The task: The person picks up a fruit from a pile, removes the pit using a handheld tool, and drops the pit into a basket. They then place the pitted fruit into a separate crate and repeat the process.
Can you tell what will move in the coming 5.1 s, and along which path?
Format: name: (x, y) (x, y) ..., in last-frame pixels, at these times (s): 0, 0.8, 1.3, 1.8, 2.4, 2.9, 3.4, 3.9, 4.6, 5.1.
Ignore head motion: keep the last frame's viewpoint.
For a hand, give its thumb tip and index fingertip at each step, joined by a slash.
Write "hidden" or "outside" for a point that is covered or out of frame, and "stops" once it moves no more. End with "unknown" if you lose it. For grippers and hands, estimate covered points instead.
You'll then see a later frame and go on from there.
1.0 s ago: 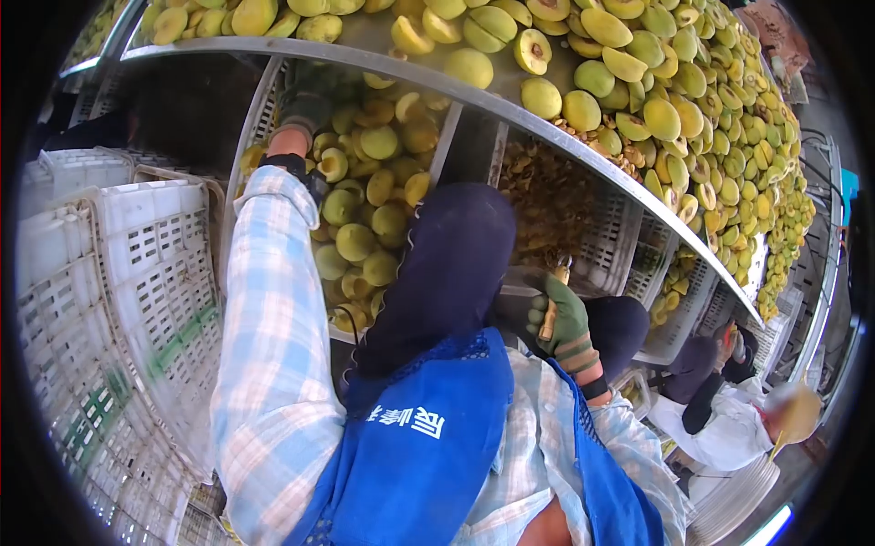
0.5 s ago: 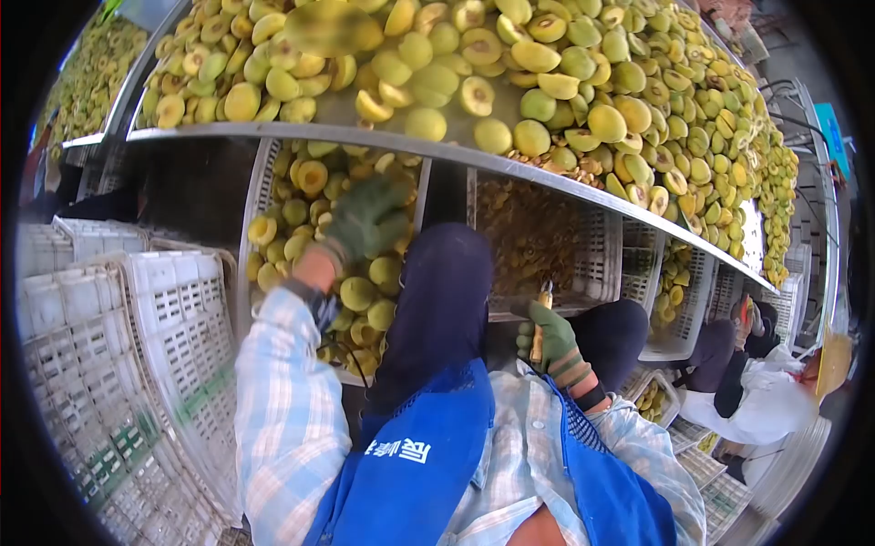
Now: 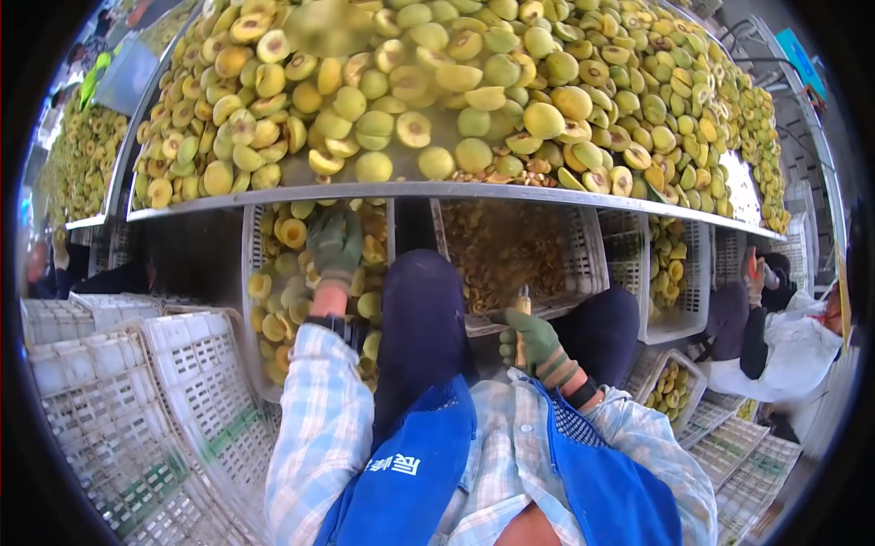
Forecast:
wooden-handled pitting tool: (522, 314) (552, 302) (565, 281) (559, 329) (555, 341) (578, 355) (547, 320) (521, 319) (502, 309) (499, 275)
yellow-green peach half: (413, 130) (407, 149) (532, 279) (522, 288) (530, 299) (547, 293) (430, 266) (271, 282) hidden hidden
yellow-green peach half: hidden hidden hidden hidden hidden hidden hidden hidden (246, 182) (294, 149)
left hand: (356, 219)/(352, 213) (427, 146)/(420, 134) (538, 271)/(548, 235) (517, 272)/(549, 233) (544, 276)/(562, 252) (579, 269)/(577, 253) (434, 256)/(428, 236) (257, 275)/(256, 268) (216, 180)/(203, 171) (289, 147)/(284, 136)
right hand: (510, 311)/(496, 321) (535, 302)/(524, 306) (548, 298)/(534, 297) (546, 362)/(530, 346) (548, 373)/(528, 357) (570, 379)/(549, 398) (537, 320)/(517, 327) (511, 321)/(502, 330) (487, 311)/(484, 318) (481, 292)/(480, 296)

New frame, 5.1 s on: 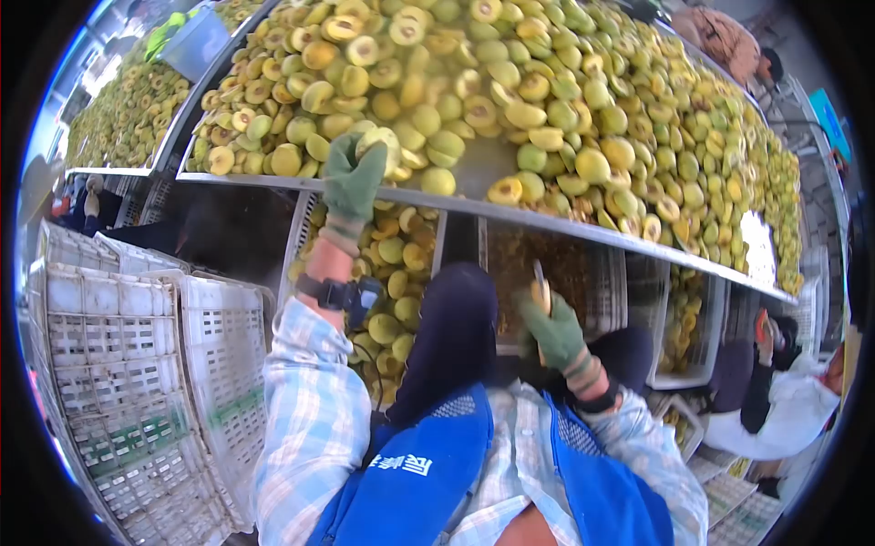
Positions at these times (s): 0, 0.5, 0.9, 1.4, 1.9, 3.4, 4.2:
wooden-handled pitting tool: (540, 293) (550, 316) (558, 324) (560, 332) (542, 330) (537, 326) (535, 336)
yellow-green peach half: (379, 149) (532, 284) (557, 290) (555, 291) (549, 301) (525, 309) (525, 322)
left hand: (377, 146)/(372, 135) (526, 272)/(543, 259) (548, 294)/(558, 276) (547, 297)/(557, 279) (545, 294)/(559, 285) (525, 291)/(540, 287) (520, 306)/(536, 296)
right hand: (522, 306)/(520, 310) (538, 336)/(530, 336) (541, 339)/(542, 330) (539, 351)/(548, 325) (533, 347)/(532, 331) (532, 352)/(540, 342) (524, 368)/(534, 354)

